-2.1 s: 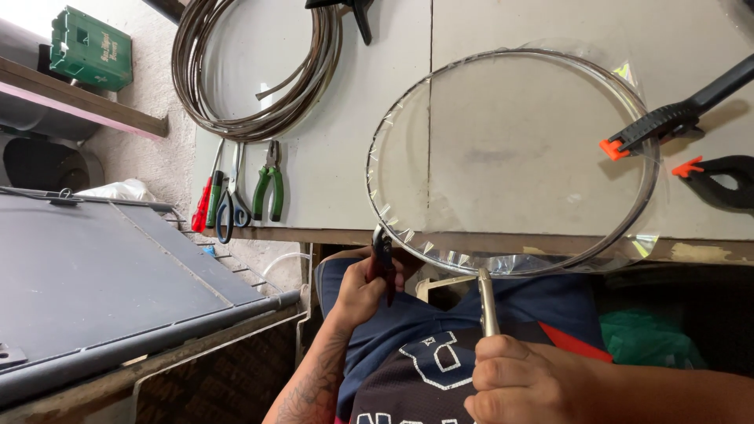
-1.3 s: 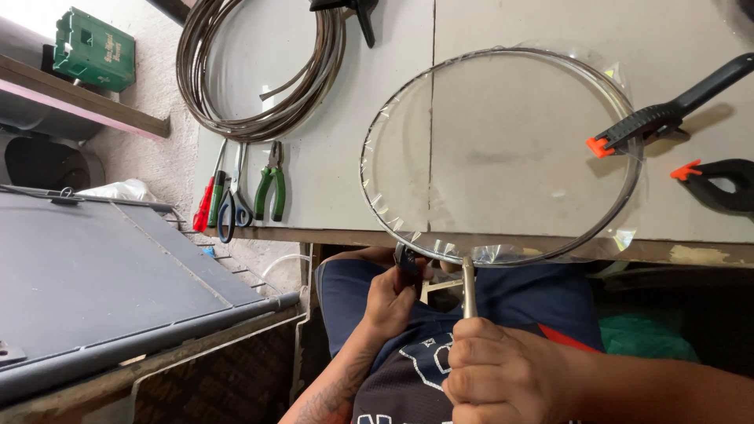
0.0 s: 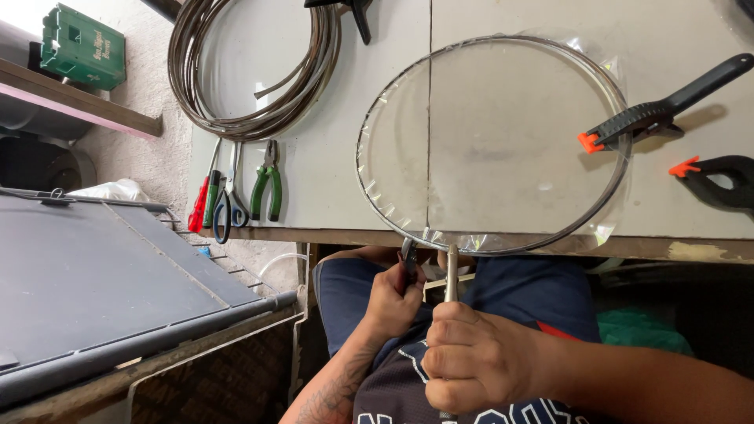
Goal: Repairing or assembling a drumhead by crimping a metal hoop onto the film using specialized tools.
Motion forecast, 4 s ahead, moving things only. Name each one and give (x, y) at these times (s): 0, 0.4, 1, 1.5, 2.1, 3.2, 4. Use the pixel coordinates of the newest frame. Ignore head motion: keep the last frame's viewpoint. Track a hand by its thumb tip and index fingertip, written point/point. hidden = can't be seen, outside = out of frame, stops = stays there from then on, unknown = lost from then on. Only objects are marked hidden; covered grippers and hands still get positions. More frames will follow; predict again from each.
clear drumhead with metal hoop and attached spring clamp: (492, 146) (490, 143) (489, 138) (489, 125) (487, 90) (474, 110) (474, 110)
red-handled pliers: (408, 266) (410, 263) (418, 264) (408, 259) (341, 186) (336, 193) (336, 193)
silver locking pliers: (452, 286) (445, 283) (440, 277) (435, 261) (446, 238) (334, 221) (306, 198)
left hand: (414, 283)/(419, 287) (410, 289)/(430, 264) (424, 286)/(431, 282) (405, 286)/(407, 287) (359, 226)/(344, 198) (353, 254)/(336, 221) (379, 261)/(384, 253)
right hand: (433, 377)/(441, 385) (423, 367)/(429, 376) (414, 353)/(424, 368) (406, 334)/(417, 337) (429, 279)/(418, 282) (519, 293)/(513, 276) outside/(645, 313)

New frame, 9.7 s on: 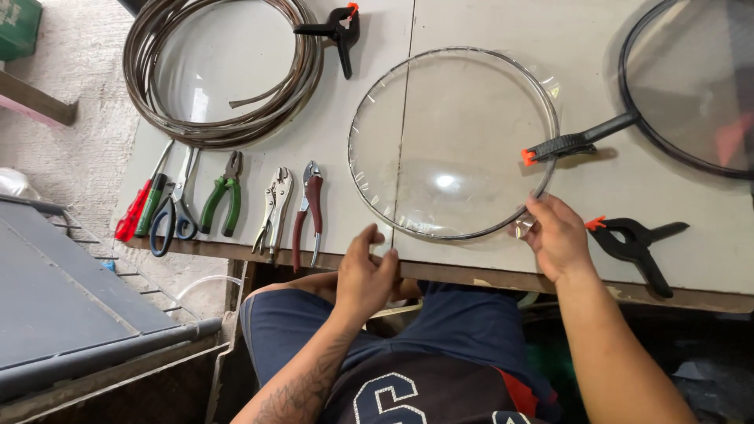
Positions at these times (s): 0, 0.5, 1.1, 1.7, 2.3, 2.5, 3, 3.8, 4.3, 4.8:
clear drumhead with metal hoop and attached spring clamp: (454, 144) (459, 108) (389, 147) (458, 135) (437, 165) stops
left hand: (393, 255)/(374, 229) (387, 241)/(380, 230) (381, 247)/(381, 227) (378, 290)/(381, 280) (388, 307)/(392, 297) (390, 303)/(393, 294) (395, 301)/(398, 291) (386, 303)/(384, 310) stops
right hand: (530, 200)/(530, 198) (492, 247)/(524, 217) (473, 285)/(482, 279) (503, 232)/(517, 213) (483, 251)/(484, 235) (492, 257)/(489, 239) (466, 341)/(467, 323) (482, 357)/(475, 331) (488, 340)/(477, 323) (487, 337)/(476, 323)

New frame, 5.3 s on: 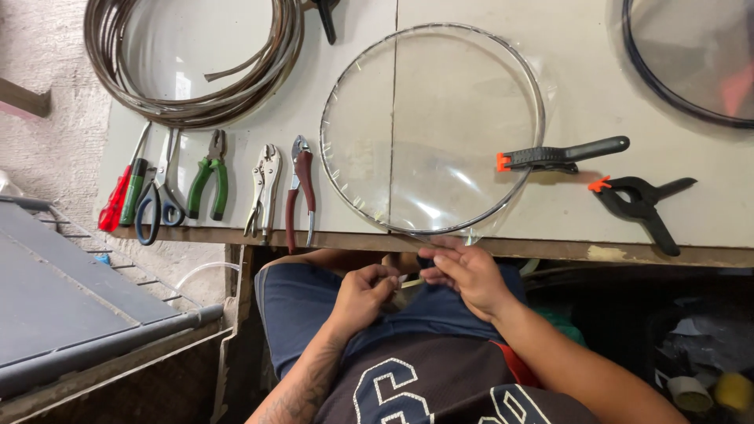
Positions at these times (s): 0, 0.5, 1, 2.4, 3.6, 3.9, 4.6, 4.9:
clear drumhead with metal hoop and attached spring clamp: (432, 128) (437, 123) (436, 122) (442, 118) stops
silver locking pliers: (263, 190) (263, 190) (263, 190) (263, 190) (265, 182) (249, 188) (329, 217) (319, 184)
left hand: (393, 279)/(396, 274) (381, 269)/(383, 260) (368, 287)/(371, 278) (411, 204)/(400, 208) (263, 223)/(252, 201) (255, 217)/(238, 208) (337, 243)/(320, 246) (336, 210)/(314, 203)
right hand: (438, 261)/(431, 241) (440, 225)/(451, 208) (435, 212)/(445, 216) (421, 209)/(430, 215) (422, 207)/(432, 218) (422, 206)/(432, 217) (425, 206)/(435, 218) (427, 202)/(436, 212)

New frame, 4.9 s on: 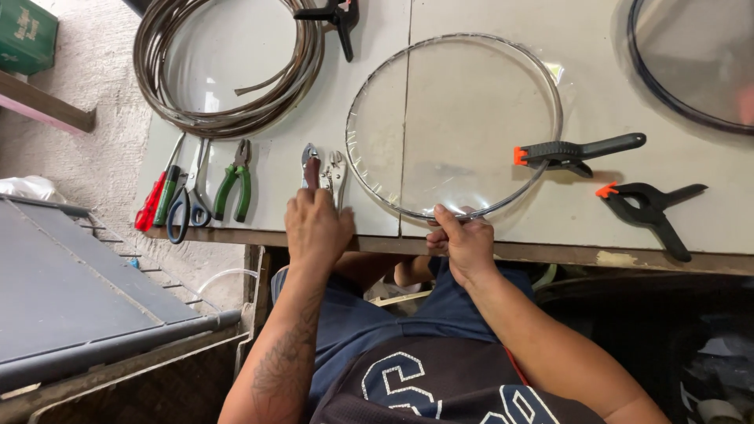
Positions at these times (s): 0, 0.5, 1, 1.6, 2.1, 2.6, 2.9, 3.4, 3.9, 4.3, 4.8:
clear drumhead with metal hoop and attached spring clamp: (454, 126) (458, 127) (464, 128) (467, 127) (470, 126) (469, 126) (470, 125) (469, 126) (467, 125) (466, 129) (458, 131)
red-handled pliers: (310, 179) (310, 179) (310, 179) (310, 179) (312, 191) (299, 186) (294, 191) stops
silver locking pliers: (333, 188) (332, 192) (332, 192) (332, 192) (332, 192) (332, 192) (332, 188) (325, 216) (365, 293) (396, 304) (410, 258)
left hand: (349, 213)/(329, 206) (411, 204)/(402, 206) (415, 197)/(399, 201) (413, 198)/(404, 197) (320, 223)/(304, 207) (289, 207)/(286, 198) (356, 225)/(330, 200) (345, 255)/(348, 253) (351, 340)/(385, 295) (384, 349)/(423, 319) (411, 309)/(424, 277)
right hand: (436, 207)/(445, 217) (433, 210)/(441, 220) (421, 218)/(434, 222) (425, 212)/(435, 222) (429, 208)/(437, 221) (429, 208)/(439, 220) (432, 209)/(442, 222) (432, 210)/(442, 222) (431, 205)/(441, 224) (431, 209)/(443, 224) (436, 209)/(447, 223)

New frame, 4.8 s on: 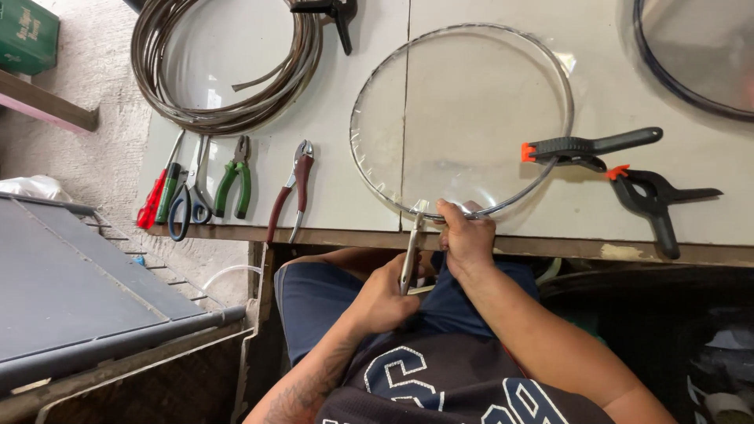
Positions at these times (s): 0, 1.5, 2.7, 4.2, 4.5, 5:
silver locking pliers: (412, 250) (428, 253) (420, 251) (385, 289) (386, 290) (364, 245)
left hand: (414, 301)/(427, 270) (434, 295)/(439, 263) (420, 293)/(429, 273) (387, 351)/(407, 298) (387, 350)/(410, 303) (376, 300)/(347, 242)
right hand: (439, 201)/(451, 215) (432, 200)/(440, 214) (421, 218)/(428, 229) (421, 216)/(433, 210) (422, 209)/(433, 216) (427, 207)/(439, 214)

